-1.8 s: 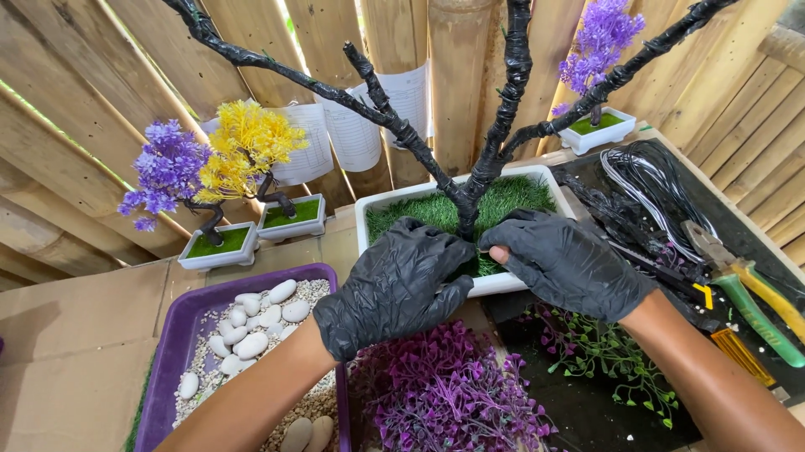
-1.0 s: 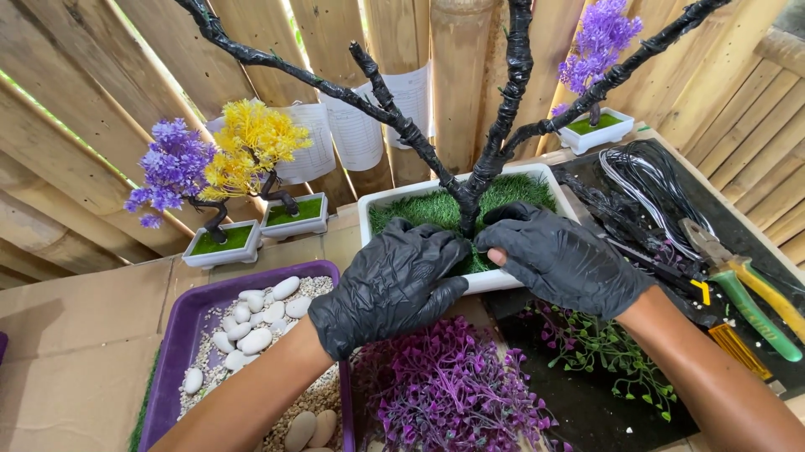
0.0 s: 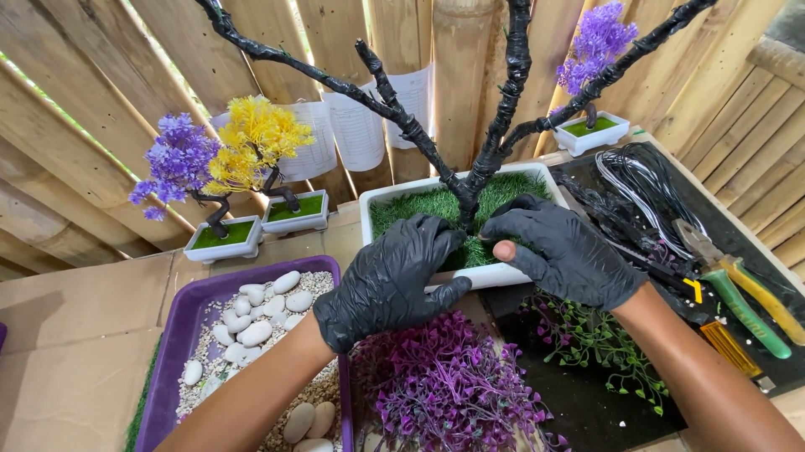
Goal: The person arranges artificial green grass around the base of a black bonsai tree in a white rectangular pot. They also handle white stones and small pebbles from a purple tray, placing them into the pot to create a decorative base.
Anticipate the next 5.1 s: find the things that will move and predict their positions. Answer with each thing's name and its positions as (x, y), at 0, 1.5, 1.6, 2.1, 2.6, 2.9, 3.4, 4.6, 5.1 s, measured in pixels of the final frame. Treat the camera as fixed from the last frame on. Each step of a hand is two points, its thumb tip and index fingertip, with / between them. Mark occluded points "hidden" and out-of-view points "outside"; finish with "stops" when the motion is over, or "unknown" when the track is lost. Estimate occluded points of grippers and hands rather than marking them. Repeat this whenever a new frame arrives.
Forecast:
left hand: (469, 283)/(462, 238) (466, 289)/(468, 245) (468, 293)/(469, 244) (474, 289)/(467, 246) (462, 290)/(458, 244) (465, 292)/(456, 246) (469, 291)/(465, 226) (471, 302)/(467, 247) (440, 295)/(434, 268)
right hand: (495, 242)/(478, 230) (489, 248)/(475, 227) (487, 250)/(475, 227) (484, 257)/(476, 240) (501, 218)/(485, 202) (500, 234)/(484, 205) (488, 237)/(472, 212) (500, 227)/(490, 189) (491, 227)/(487, 201)

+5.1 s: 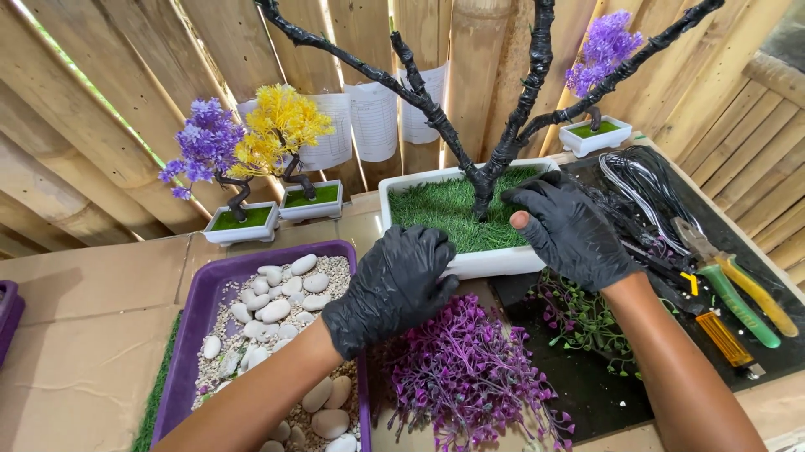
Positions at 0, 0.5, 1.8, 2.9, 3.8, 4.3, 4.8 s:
left hand: (454, 278)/(449, 252) (473, 277)/(471, 237) (392, 208)/(396, 150) (286, 279)/(287, 271) (163, 258)/(143, 220) (251, 290)/(266, 270) (222, 356)/(210, 340)
right hand: (505, 214)/(501, 191) (509, 209)/(505, 205) (513, 218)/(510, 213) (508, 219)/(503, 213) (507, 219)/(506, 219) (509, 219)/(510, 205) (512, 220)/(516, 204)

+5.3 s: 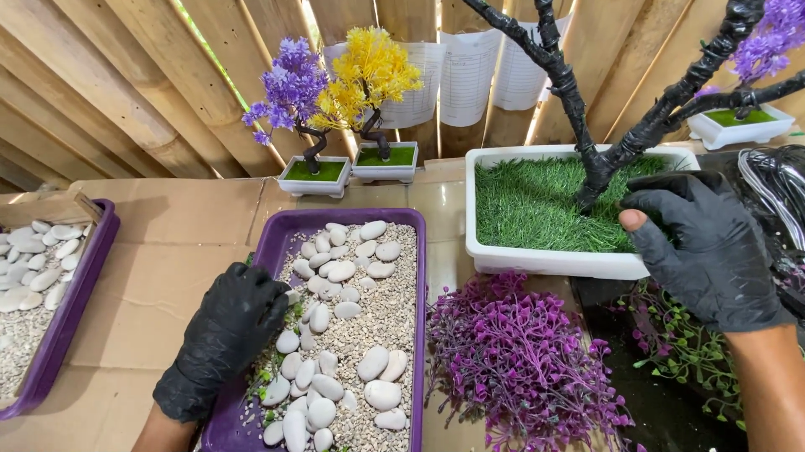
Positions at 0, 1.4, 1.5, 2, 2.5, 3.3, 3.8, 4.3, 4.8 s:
small flat white stone: (292, 296) (283, 279) (282, 277) (450, 200) (497, 159) (498, 163) (496, 162) (502, 168) (498, 173)
left hand: (285, 299)/(275, 302) (276, 292)/(277, 259) (277, 292)/(275, 261) (446, 210)/(448, 192) (499, 160)/(498, 153) (492, 166)/(487, 155) (487, 149)/(488, 149) (491, 160)/(509, 146) (490, 166)/(486, 164)

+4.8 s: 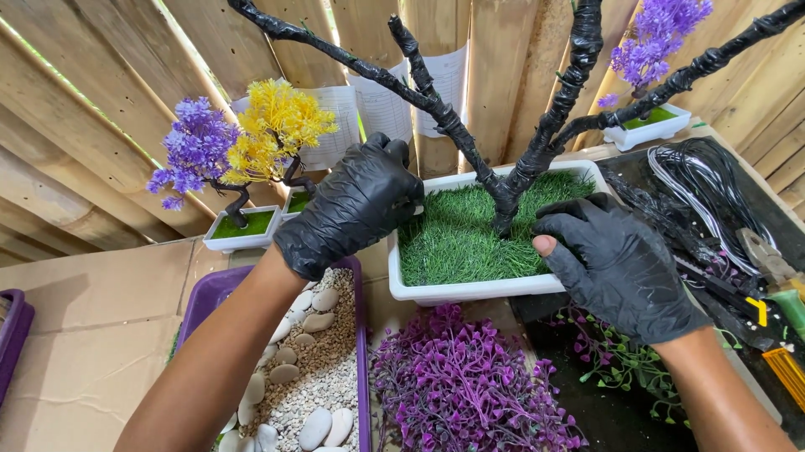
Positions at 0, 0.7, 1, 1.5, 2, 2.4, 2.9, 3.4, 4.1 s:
small flat white stone: (418, 210) (413, 208) (420, 208) (424, 200) (286, 239) (248, 286) (213, 329) hidden hidden
left hand: (410, 204)/(405, 202) (408, 200)/(412, 193) (420, 205)/(398, 191) (408, 174)/(408, 180) (323, 225)/(314, 228) (262, 314)/(258, 317) (195, 314)/(202, 314) (236, 343)/(229, 323) (238, 332)/(238, 323)

